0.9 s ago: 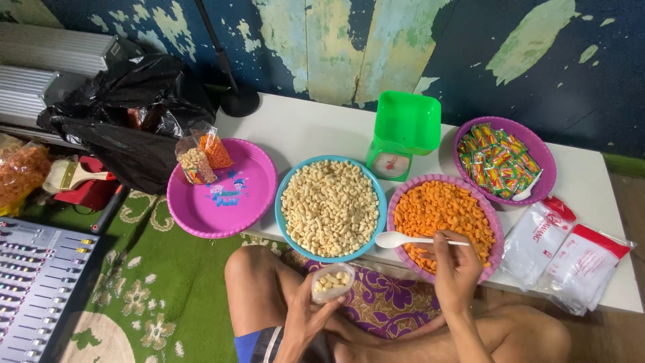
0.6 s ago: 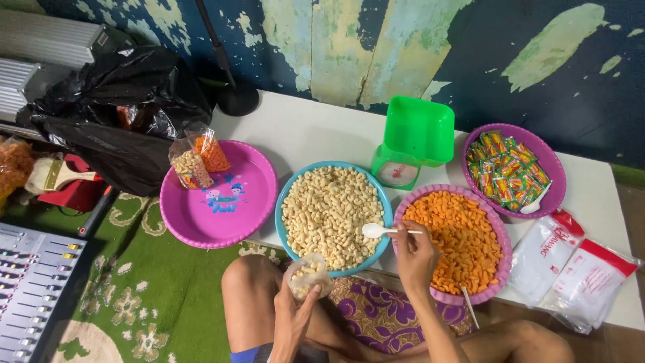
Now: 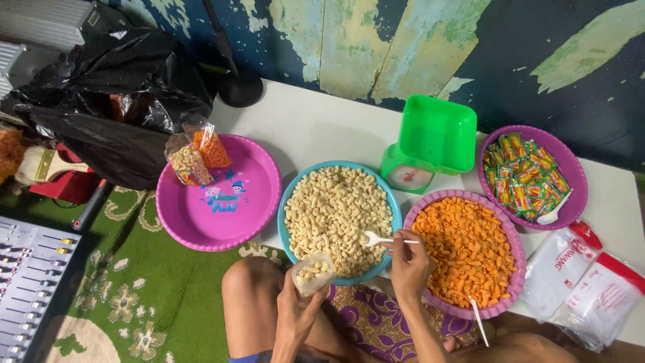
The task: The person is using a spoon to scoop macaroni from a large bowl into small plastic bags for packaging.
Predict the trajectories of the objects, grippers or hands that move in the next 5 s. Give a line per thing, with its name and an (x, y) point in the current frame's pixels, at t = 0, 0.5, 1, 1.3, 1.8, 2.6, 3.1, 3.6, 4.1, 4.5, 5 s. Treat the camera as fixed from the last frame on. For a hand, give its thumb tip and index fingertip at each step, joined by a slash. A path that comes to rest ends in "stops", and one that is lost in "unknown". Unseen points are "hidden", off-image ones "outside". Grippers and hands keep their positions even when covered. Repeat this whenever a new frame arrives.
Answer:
white plastic spoon: (385, 240) (391, 244) (393, 251) (398, 271) (401, 330) (420, 267) (380, 219) (375, 217) (371, 212) (375, 217) (394, 249)
small clear plastic bag of pale macaroni: (312, 274) (321, 282) (334, 286) (347, 293) (358, 317) (320, 292) (287, 270) (292, 256) (295, 263) (299, 265) (337, 284)
left hand: (325, 291)/(308, 262) (325, 294)/(316, 269) (340, 304)/(332, 278) (350, 311)/(344, 281) (365, 332)/(360, 298) (334, 310)/(318, 280) (298, 283)/(282, 260) (306, 270)/(291, 244) (308, 277)/(294, 251) (310, 280)/(296, 253) (346, 301)/(341, 269)
right hand: (395, 238)/(395, 234) (410, 243)/(410, 237) (415, 249)/(413, 241) (423, 266)/(418, 260) (411, 346)/(420, 337) (443, 273)/(446, 264) (391, 221)/(392, 218) (393, 217)/(394, 214) (383, 212)/(384, 209) (394, 215)/(392, 214) (419, 243)/(413, 238)

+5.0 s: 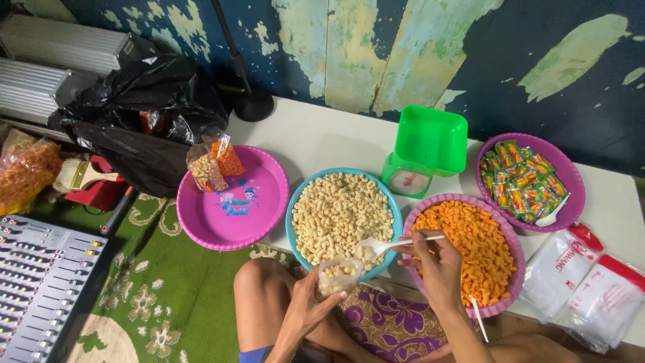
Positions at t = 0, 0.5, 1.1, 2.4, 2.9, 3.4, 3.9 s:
white plastic spoon: (392, 244) (383, 302) (402, 308) (380, 217) (378, 220) (384, 230) (394, 235)
small clear plastic bag of pale macaroni: (339, 276) (360, 303) (364, 313) (296, 263) (303, 263) (317, 266) (320, 265)
left hand: (347, 291)/(342, 263) (371, 318)/(366, 286) (372, 334)/(366, 296) (301, 271)/(282, 251) (308, 271)/(294, 250) (323, 277)/(311, 255) (325, 275)/(315, 254)
right hand: (414, 238)/(410, 234) (392, 312)/(397, 297) (420, 321)/(421, 308) (391, 216)/(392, 212) (394, 215)/(394, 212) (402, 224)/(401, 220) (409, 233)/(410, 229)

